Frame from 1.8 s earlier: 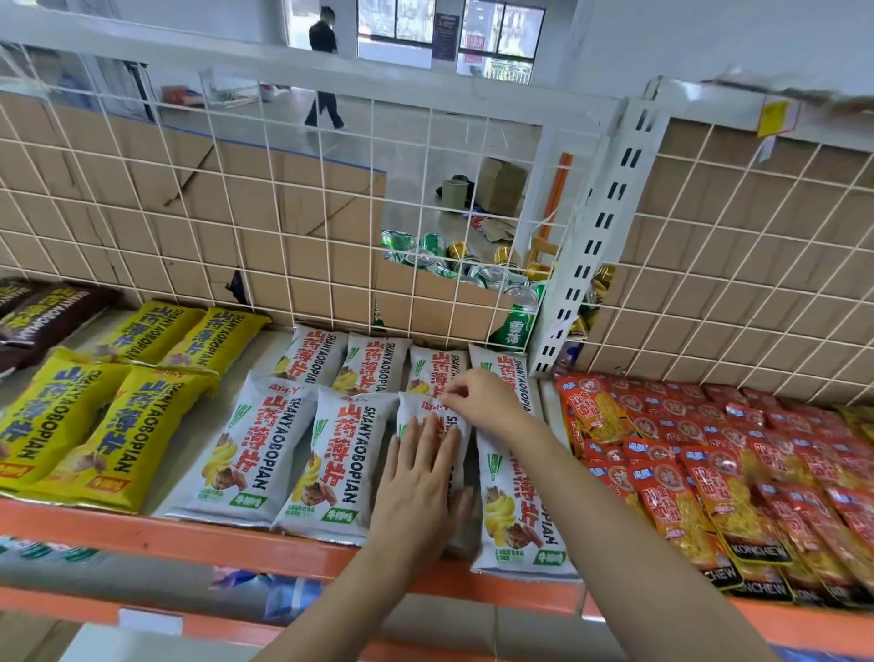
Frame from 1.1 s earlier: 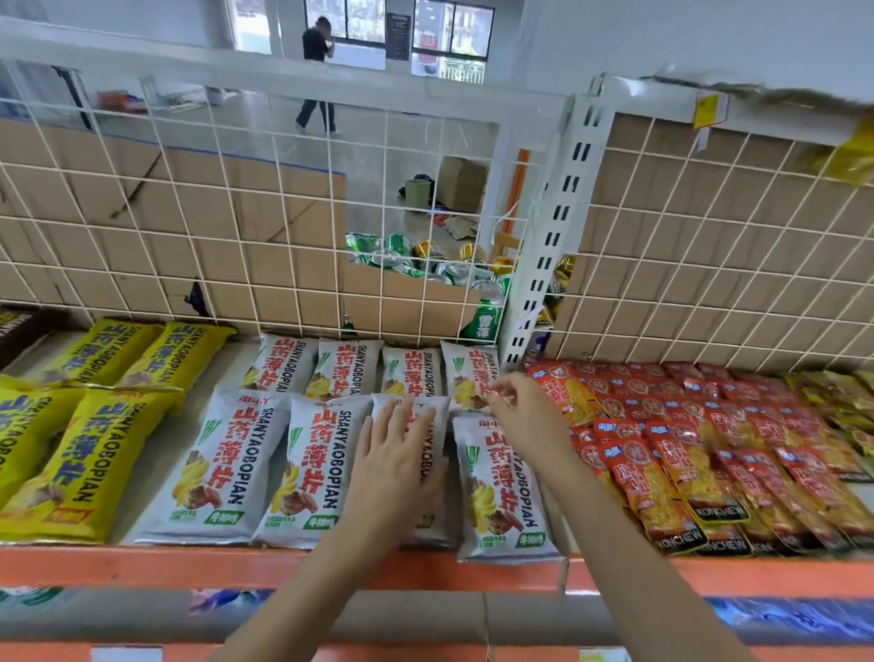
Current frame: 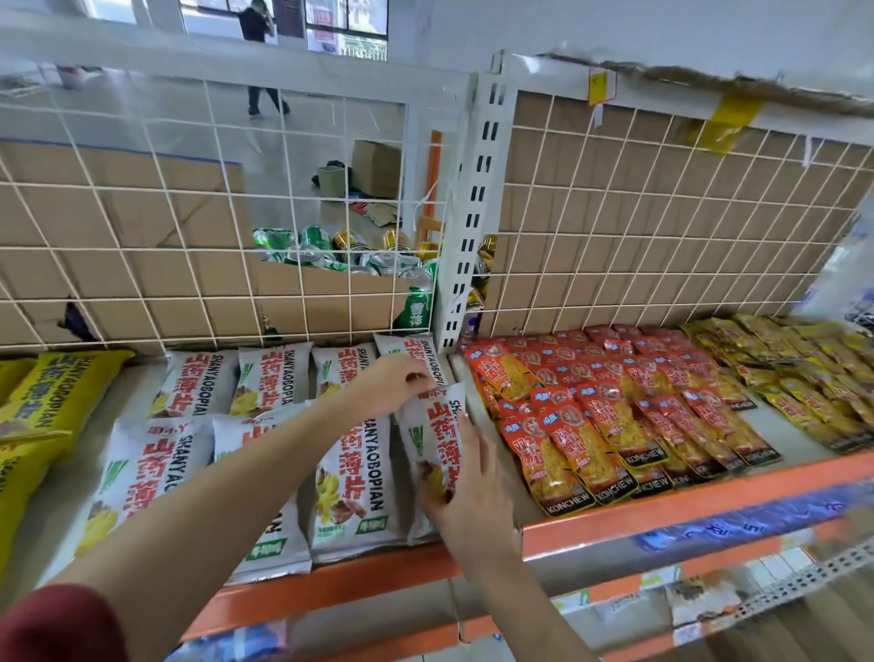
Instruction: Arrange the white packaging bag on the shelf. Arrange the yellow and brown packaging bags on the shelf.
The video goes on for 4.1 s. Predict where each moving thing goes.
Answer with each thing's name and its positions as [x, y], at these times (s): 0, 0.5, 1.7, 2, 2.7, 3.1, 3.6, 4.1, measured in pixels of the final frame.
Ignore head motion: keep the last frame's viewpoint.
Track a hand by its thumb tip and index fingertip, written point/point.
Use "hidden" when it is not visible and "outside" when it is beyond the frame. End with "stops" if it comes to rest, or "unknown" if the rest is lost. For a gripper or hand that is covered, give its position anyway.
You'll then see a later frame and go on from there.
left hand: [433, 380]/[432, 384] [427, 378]/[417, 387] [297, 432]/[291, 391] [218, 547]/[200, 502] outside outside outside outside
right hand: [406, 468]/[457, 405] [389, 535]/[466, 441] [488, 499]/[501, 445] [512, 535]/[515, 472] outside/[444, 542] outside/[224, 564] outside/[74, 577] outside/[47, 446]

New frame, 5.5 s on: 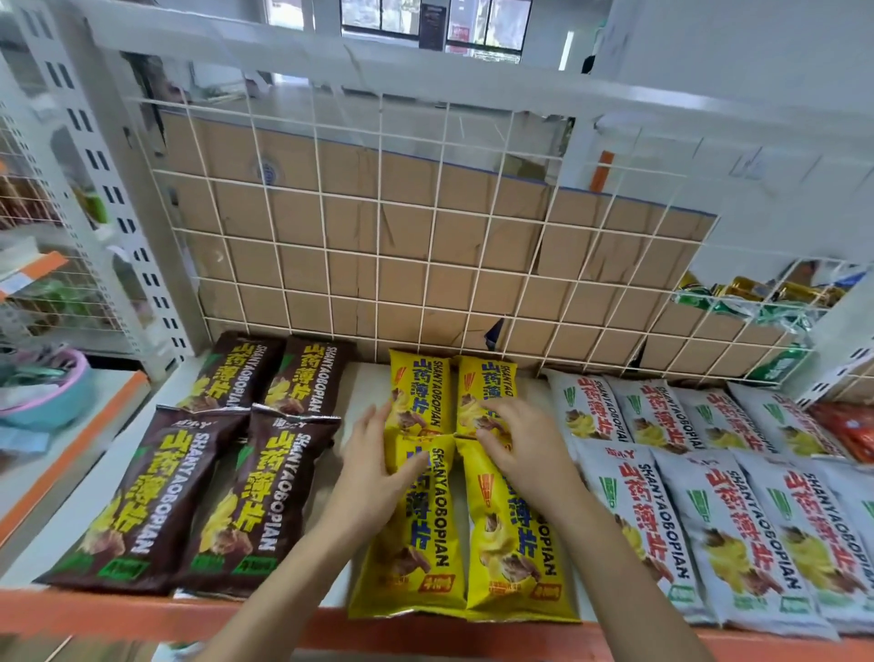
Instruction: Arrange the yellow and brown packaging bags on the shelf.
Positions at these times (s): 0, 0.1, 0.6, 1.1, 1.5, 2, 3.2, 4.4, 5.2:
yellow yam chip bag: [412, 525] [413, 525] [417, 520] [421, 508] [418, 510] [411, 512] stops
brown yam chip bag: [143, 498] [143, 498] [143, 498] [143, 498] [143, 498] [143, 498] [143, 498] [143, 498] [159, 486]
left hand: [430, 448]/[390, 393] [447, 482]/[398, 401] [457, 519]/[413, 415] [464, 567]/[427, 440] [461, 595]/[425, 455] [470, 584]/[447, 469] [533, 546]/[507, 484] [567, 578]/[527, 486] [187, 519]/[184, 469]
right hand: [475, 422]/[475, 397] [448, 425]/[440, 412] [408, 428]/[427, 439] [418, 413]/[431, 420] [411, 413]/[433, 425] [412, 421]/[434, 430] [504, 430]/[512, 443] [501, 414]/[505, 405] [450, 468]/[459, 421]

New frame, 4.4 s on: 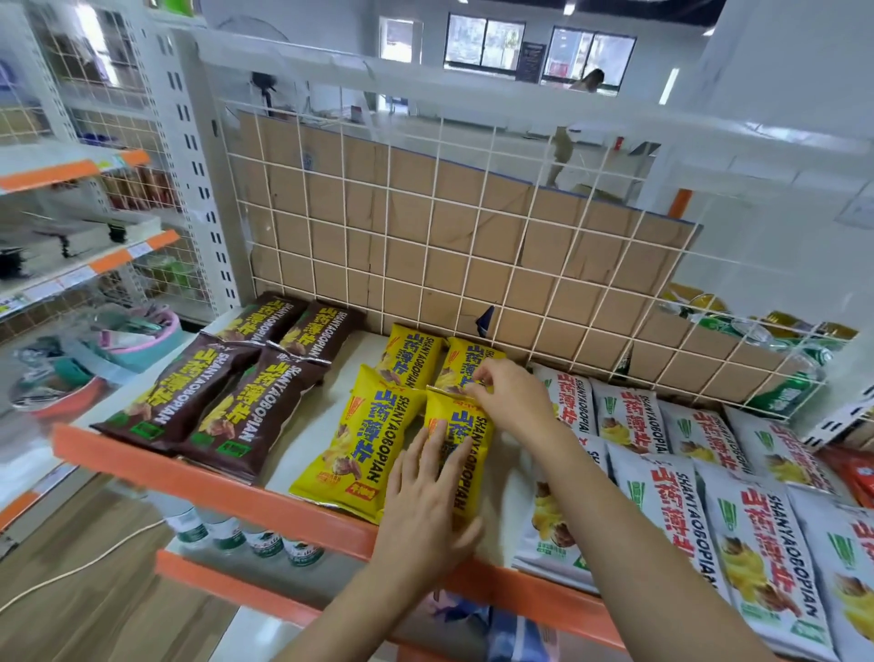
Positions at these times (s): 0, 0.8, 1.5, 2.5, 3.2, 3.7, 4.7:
brown yam chip bag: [175, 392] [188, 384] [200, 400] [204, 402] stops
brown yam chip bag: [255, 411] [255, 411] [256, 413] [234, 411] stops
left hand: [483, 524]/[468, 441] [193, 401]/[204, 372] [196, 364]/[197, 325] [191, 376]/[207, 328] [215, 411]/[191, 334] [210, 420]/[187, 338] [193, 428]/[171, 354]
right hand: [466, 382]/[474, 378] [394, 401]/[419, 374] [266, 366]/[308, 343] [230, 332]/[253, 321] [229, 330]/[239, 341] [242, 325]/[258, 339] [217, 325]/[237, 338]

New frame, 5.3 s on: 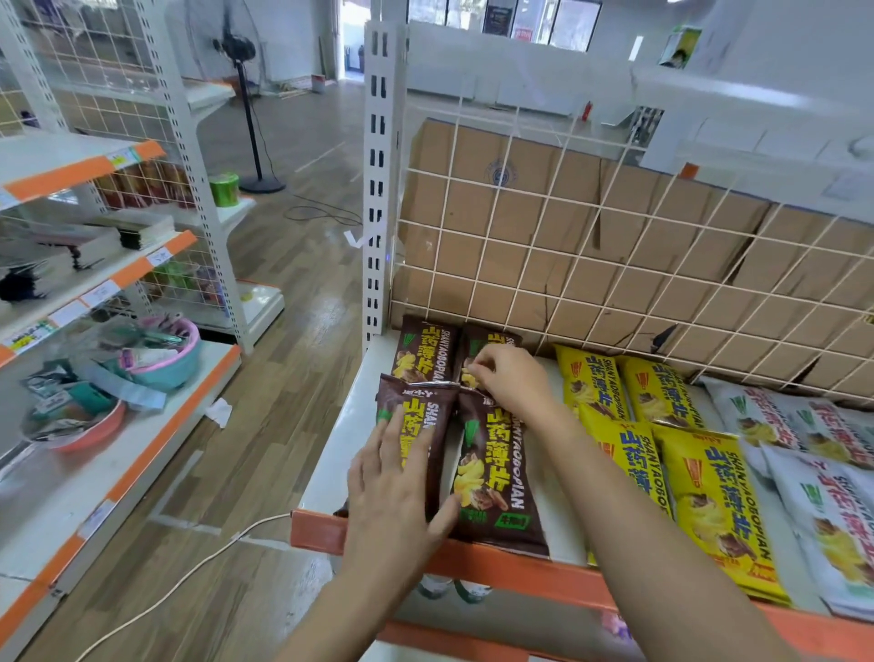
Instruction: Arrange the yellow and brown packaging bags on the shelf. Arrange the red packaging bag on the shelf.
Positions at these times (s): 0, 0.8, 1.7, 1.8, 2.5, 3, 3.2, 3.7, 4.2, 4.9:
left hand: [458, 494]/[428, 439] [542, 548]/[511, 448] [433, 454]/[421, 403] [434, 457]/[422, 404] [436, 459]/[424, 395] [365, 455]/[349, 407] [357, 495]/[336, 439] outside/[394, 563] [602, 604]/[562, 518] outside
right hand: [469, 362]/[473, 368] [483, 382]/[494, 394] [460, 449]/[474, 389] [453, 457]/[463, 392] [452, 459]/[474, 395] [578, 493]/[594, 434] [643, 553]/[650, 494] outside outside outside

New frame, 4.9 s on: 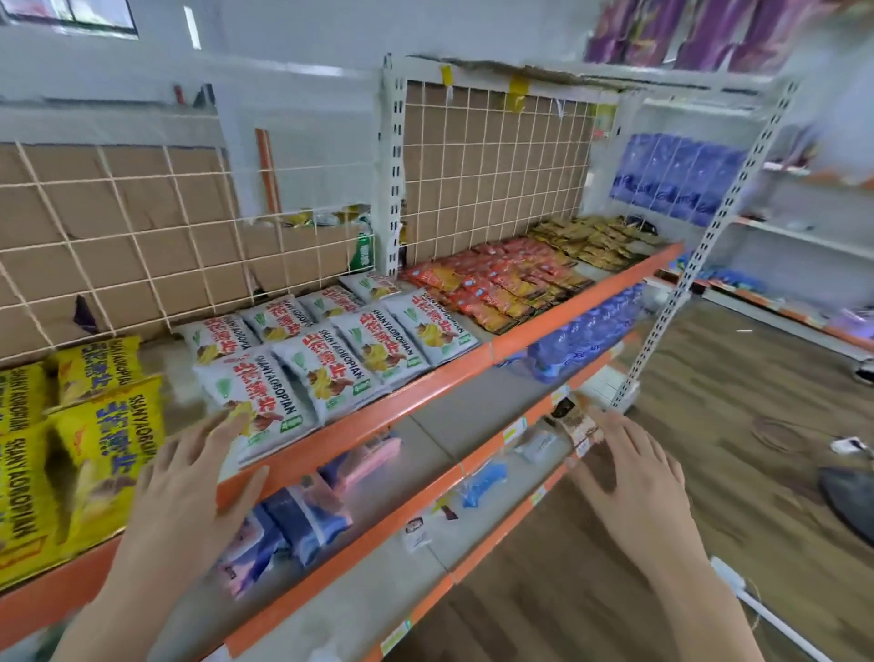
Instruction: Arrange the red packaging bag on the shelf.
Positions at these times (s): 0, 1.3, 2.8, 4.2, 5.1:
red KONCHEW snack packet: [433, 277] [433, 277] [433, 277] [445, 243] [520, 279]
left hand: [270, 469]/[245, 423] [490, 284]/[469, 268] [470, 283]/[444, 275] [434, 249]/[437, 246] [484, 279]/[475, 273]
right hand: [570, 465]/[587, 417] [644, 303]/[652, 285] [528, 264]/[511, 247] [507, 280]/[491, 259] [517, 269]/[506, 252]

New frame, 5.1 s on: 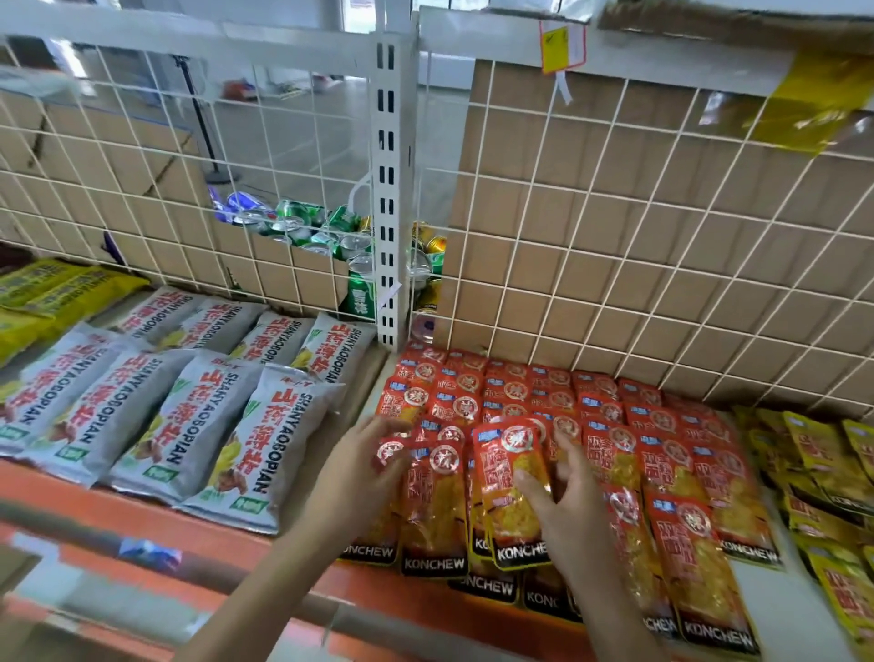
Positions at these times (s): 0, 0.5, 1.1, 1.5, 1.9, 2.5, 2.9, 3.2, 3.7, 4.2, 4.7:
red KONCHEW snack packet: [515, 491] [566, 504] [547, 491] [562, 493] stops
red KONCHEW snack packet: [485, 502] [485, 502] [511, 495] hidden hidden hidden hidden hidden hidden hidden hidden
left hand: [414, 440]/[414, 420] [443, 501]/[431, 466] [391, 496]/[398, 419] [397, 474]/[392, 408] [404, 479]/[397, 409] [404, 489]/[408, 454] [402, 500]/[402, 453] [393, 542]/[390, 476] [396, 535]/[390, 474] [412, 483]/[414, 409] [413, 482]/[412, 411]
right hand: [513, 469]/[546, 423] [563, 479]/[602, 445] [522, 437]/[523, 409] [399, 422]/[413, 414] [408, 403]/[414, 405] [410, 404]/[413, 405] [409, 405]/[413, 404] [410, 406]/[414, 405] [409, 406]/[413, 406] [413, 387]/[423, 367] [406, 395]/[415, 375]

